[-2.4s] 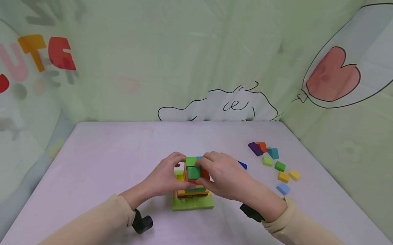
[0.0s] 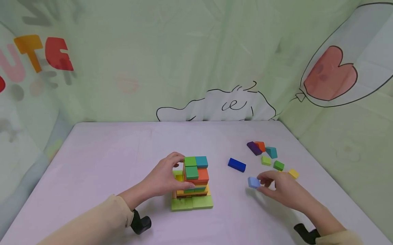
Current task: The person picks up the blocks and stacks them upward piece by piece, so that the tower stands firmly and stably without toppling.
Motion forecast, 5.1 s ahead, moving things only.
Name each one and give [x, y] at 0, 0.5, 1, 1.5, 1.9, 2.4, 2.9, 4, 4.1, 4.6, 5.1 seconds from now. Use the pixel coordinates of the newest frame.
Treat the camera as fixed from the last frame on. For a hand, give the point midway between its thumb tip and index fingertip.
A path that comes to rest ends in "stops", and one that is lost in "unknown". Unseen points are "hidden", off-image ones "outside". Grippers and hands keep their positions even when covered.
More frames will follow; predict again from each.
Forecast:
light blue square block: [254, 182] [210, 172] [206, 174] [204, 173] stops
golden yellow square block: [282, 175] [282, 175] [282, 175] [282, 175] [282, 175] [282, 175] [282, 175] [281, 173] [280, 173] [269, 180] [266, 175]
right hand: [264, 186] [224, 176] [222, 177] [218, 181] [216, 181] [216, 181] [222, 164] [284, 172] [285, 174] [277, 182] [275, 178]

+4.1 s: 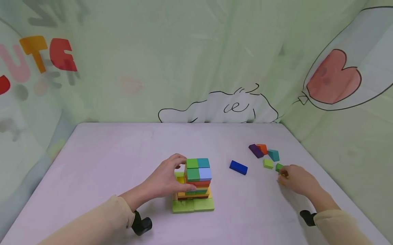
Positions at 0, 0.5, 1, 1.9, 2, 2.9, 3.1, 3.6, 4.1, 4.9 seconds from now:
golden yellow square block: [282, 176] [270, 184] [268, 178] [196, 158] [194, 159] stops
pale yellow square block: [296, 177] [296, 177] [296, 177] [296, 177] [296, 177] [296, 177] [296, 177] [296, 177] [296, 177] [280, 174]
right hand: [287, 177] [279, 186] [277, 181] [209, 160] [207, 161] [204, 163] [207, 157] [263, 153] [304, 176] [289, 176]

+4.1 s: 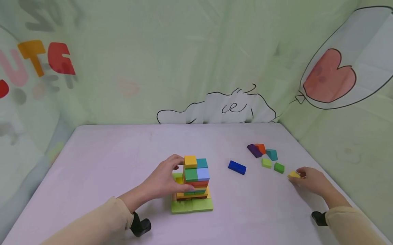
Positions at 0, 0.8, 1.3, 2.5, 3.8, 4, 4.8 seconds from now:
pale yellow square block: [294, 176] [278, 173] [224, 159] [203, 161] stops
lime green square block: [266, 163] [266, 163] [266, 163] [266, 163] [265, 162] [265, 164] [261, 171]
right hand: [302, 175] [288, 175] [235, 162] [213, 162] [274, 160] [275, 167] [274, 174]

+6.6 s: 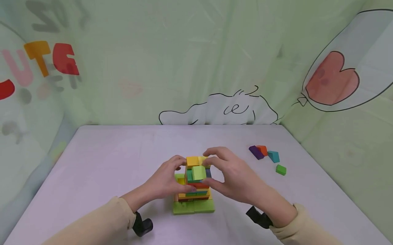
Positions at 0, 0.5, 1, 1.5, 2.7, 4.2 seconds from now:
bright green square block: [281, 169] [281, 169] [281, 169] [281, 169] hidden [245, 164]
right hand: [213, 176] [208, 176] [207, 177] [201, 179] [272, 155] [257, 168]

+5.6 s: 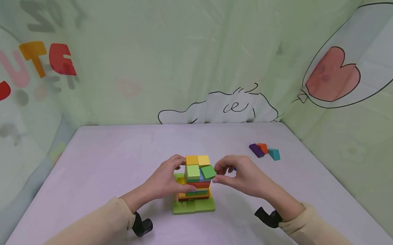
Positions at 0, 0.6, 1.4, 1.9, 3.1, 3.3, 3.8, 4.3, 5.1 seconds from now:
purple rectangular block: [257, 150] [257, 150] [257, 150] hidden [253, 159] [254, 160] [254, 160] [215, 147] [197, 158]
right hand: [223, 177] [221, 181] [223, 166] [246, 150] [266, 169] [270, 166] [270, 166] [233, 153] [216, 159]

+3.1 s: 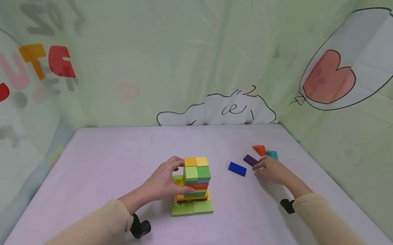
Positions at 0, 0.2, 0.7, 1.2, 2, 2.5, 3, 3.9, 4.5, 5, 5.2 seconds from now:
purple rectangular block: [251, 161] [252, 162] [252, 162] [213, 148] [196, 159] stops
dark blue rectangular block: [237, 169] [237, 169] [237, 169] [237, 169] hidden hidden hidden [237, 169] [234, 175] [225, 162] [208, 170]
right hand: [264, 170] [268, 168] [268, 167] [231, 154] [214, 161] [215, 162] [214, 161] [251, 173] [250, 178] [243, 168] [228, 173]

